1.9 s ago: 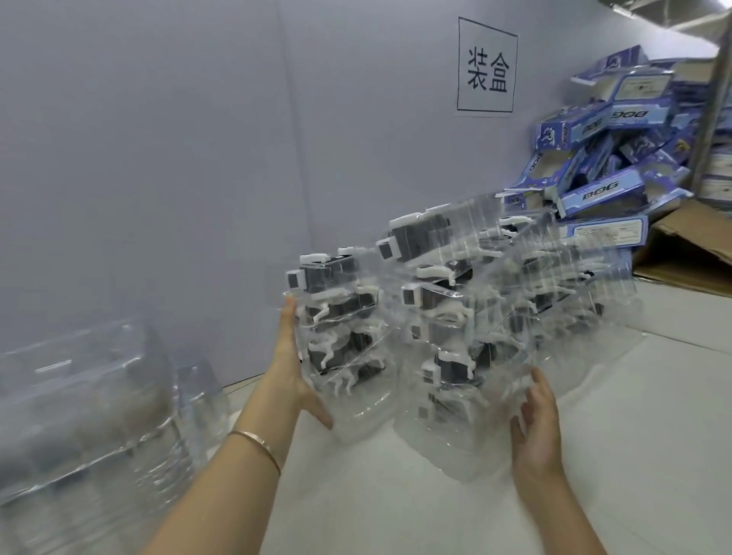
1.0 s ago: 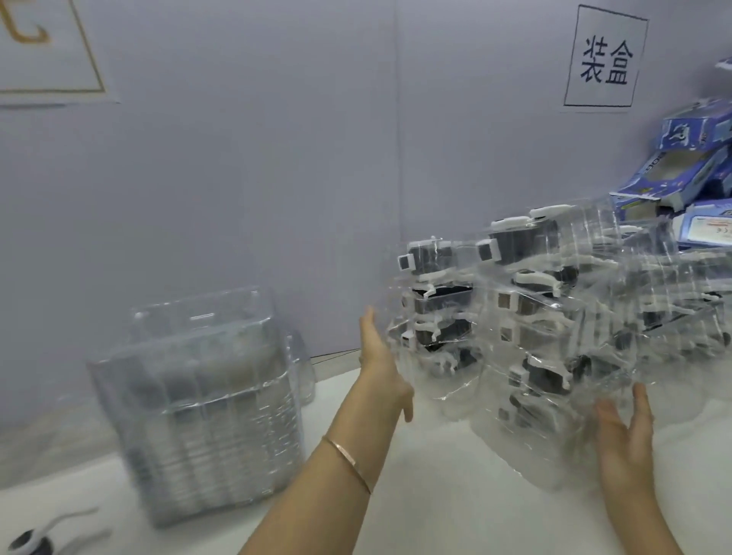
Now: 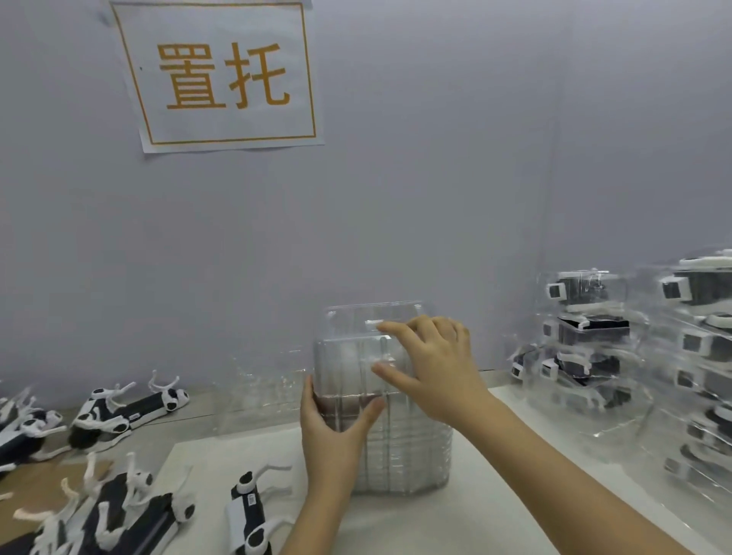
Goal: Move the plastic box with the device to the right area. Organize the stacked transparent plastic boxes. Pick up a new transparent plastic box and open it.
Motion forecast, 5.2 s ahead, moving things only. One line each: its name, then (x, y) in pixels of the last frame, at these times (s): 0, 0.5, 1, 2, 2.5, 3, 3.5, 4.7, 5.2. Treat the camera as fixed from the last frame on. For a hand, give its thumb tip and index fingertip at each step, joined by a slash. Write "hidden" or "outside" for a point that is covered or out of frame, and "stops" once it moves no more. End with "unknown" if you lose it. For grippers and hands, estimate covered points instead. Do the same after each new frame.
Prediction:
black and white robot dog toy: (34, 540) (34, 540) (34, 540) (34, 540) (34, 540) (34, 540) (34, 540) (34, 540) (175, 525)
clear plastic tray: (377, 341) (379, 334) (376, 301) (411, 364) (526, 334) outside stops
clear plastic tray: hidden hidden hidden (389, 362) (275, 281) (365, 331) (383, 331) (387, 350) (387, 350)
left hand: (386, 400)/(319, 369) (383, 399)/(318, 372) (370, 395)/(292, 349) (403, 440)/(388, 424) (197, 287)/(221, 294) (322, 317)/(327, 360) (374, 370)/(307, 310) unknown
right hand: (373, 359)/(376, 320) (375, 334)/(384, 304) (376, 316)/(386, 282) (453, 461)/(443, 426) (573, 454)/(559, 417) (492, 517)/(487, 406) (411, 342)/(425, 287) unknown

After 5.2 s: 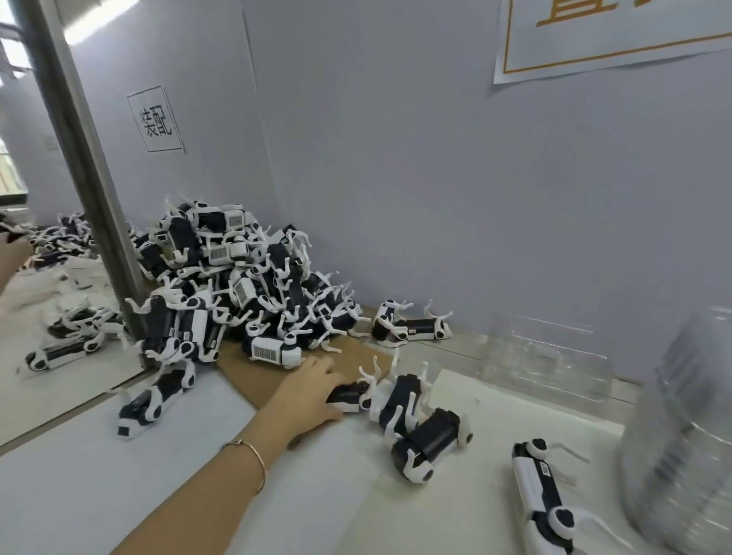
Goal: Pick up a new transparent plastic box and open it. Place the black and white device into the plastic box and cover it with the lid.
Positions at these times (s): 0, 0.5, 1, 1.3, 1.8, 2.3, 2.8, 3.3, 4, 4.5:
black and white robot dog toy: (446, 448) outside hidden hidden outside outside outside outside outside outside

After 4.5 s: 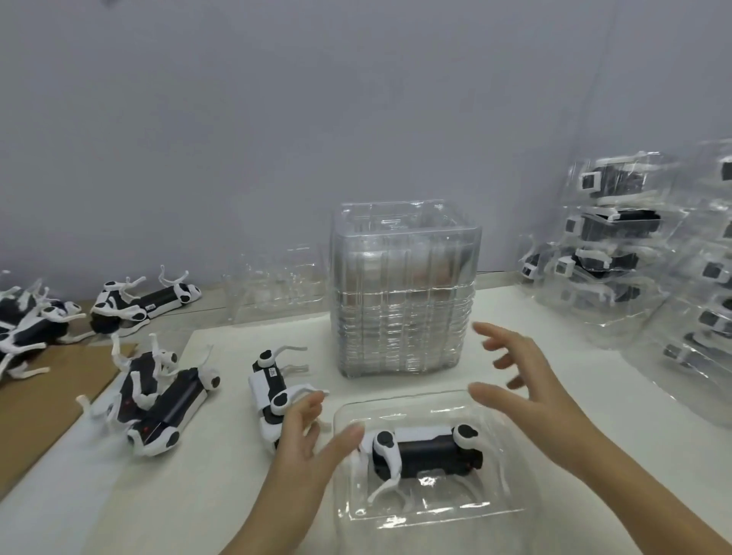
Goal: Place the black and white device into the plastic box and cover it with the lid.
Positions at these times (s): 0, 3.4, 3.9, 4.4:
black and white robot dog toy: (423, 453) hidden (562, 431) (639, 369)
clear plastic tray: (429, 471) hidden (564, 440) (657, 387)

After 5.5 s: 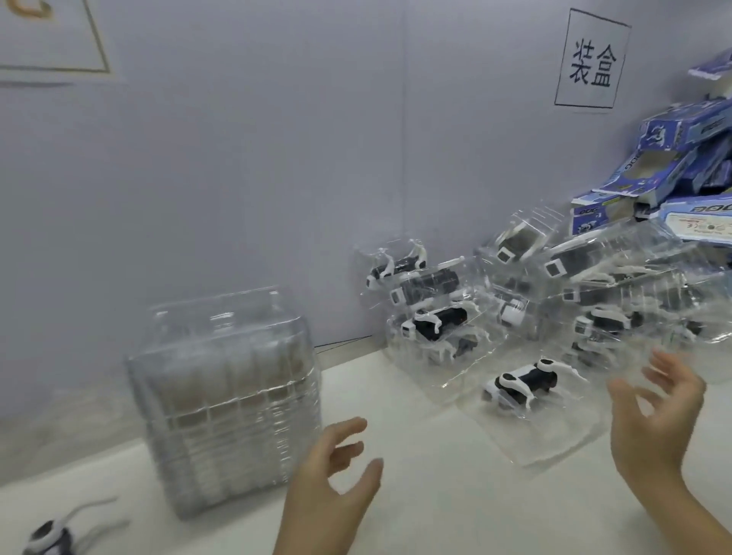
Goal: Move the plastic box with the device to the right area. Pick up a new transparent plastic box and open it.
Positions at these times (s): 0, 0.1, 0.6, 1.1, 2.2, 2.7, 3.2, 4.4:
black and white robot dog toy: (48, 540) (48, 540) (48, 540) (48, 540) (48, 540) (48, 540) (48, 540) outside
clear plastic tray: (220, 341) (220, 341) (227, 338) (229, 330) (208, 405) (273, 477) (337, 549) (337, 549)
clear plastic tray: hidden hidden hidden hidden (93, 401) outside (152, 307) (216, 352)
left hand: (382, 467)/(377, 427) (301, 465)/(297, 440) (208, 415)/(157, 362) (203, 404)/(133, 365) (115, 491)/(56, 495) outside (72, 338)/(84, 326) outside/(106, 526)
right hand: (615, 372)/(656, 343) (549, 366)/(581, 339) (207, 359)/(220, 322) (208, 337)/(221, 312) (145, 474)/(179, 419) unknown

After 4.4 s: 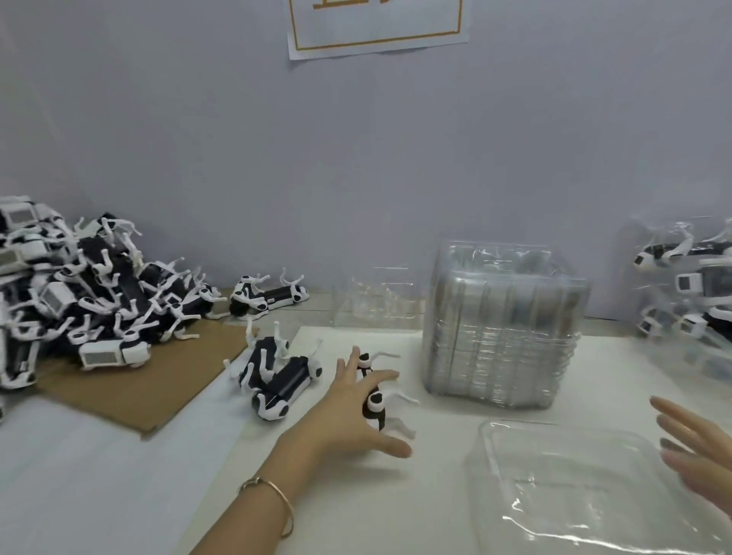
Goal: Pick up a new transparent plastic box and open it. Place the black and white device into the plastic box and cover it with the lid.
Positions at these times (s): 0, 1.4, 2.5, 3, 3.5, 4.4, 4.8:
black and white robot dog toy: (369, 395) (706, 389) (554, 422) (518, 457) (493, 454) (514, 453) (528, 458)
clear plastic tray: (583, 492) (524, 524) (464, 481) (508, 507) (508, 500) (509, 488) (513, 485)
left hand: (411, 451)/(405, 371) outside/(526, 453) (455, 499)/(419, 383) (498, 522)/(412, 405) unknown
right hand: (653, 464)/(647, 399) (674, 370)/(658, 345) (520, 427)/(512, 385) (509, 451)/(479, 418) (494, 462)/(461, 419) (514, 475)/(497, 436) (521, 449)/(532, 369)

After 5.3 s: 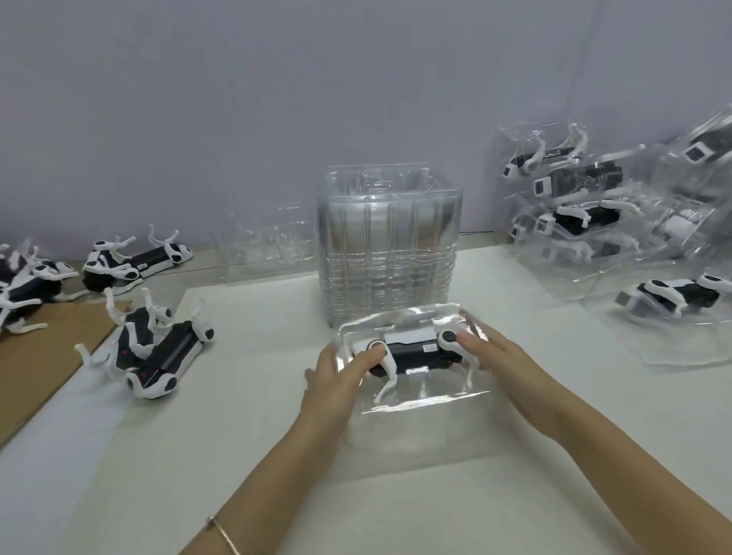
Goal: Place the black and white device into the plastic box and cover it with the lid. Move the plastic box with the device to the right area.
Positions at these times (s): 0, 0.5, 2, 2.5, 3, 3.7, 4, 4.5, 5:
black and white robot dog toy: (414, 354) (406, 329) (448, 308) (454, 345) (602, 262) (717, 246) (720, 261) outside outside
clear plastic tray: (417, 378) (409, 343) (454, 319) (461, 369) (606, 280) (720, 269) outside outside outside
left hand: (390, 358)/(361, 324) (399, 341)/(325, 268) (438, 337)/(364, 252) (446, 381)/(415, 344) (617, 365)/(481, 238) outside/(634, 231) (698, 241)/(680, 274) (718, 217)/(674, 284) (609, 229)/(598, 234)
right hand: (441, 340)/(444, 302) (461, 336)/(477, 278) (502, 313)/(520, 252) (493, 356)/(507, 285) (684, 271)/(719, 227) outside outside outside outside

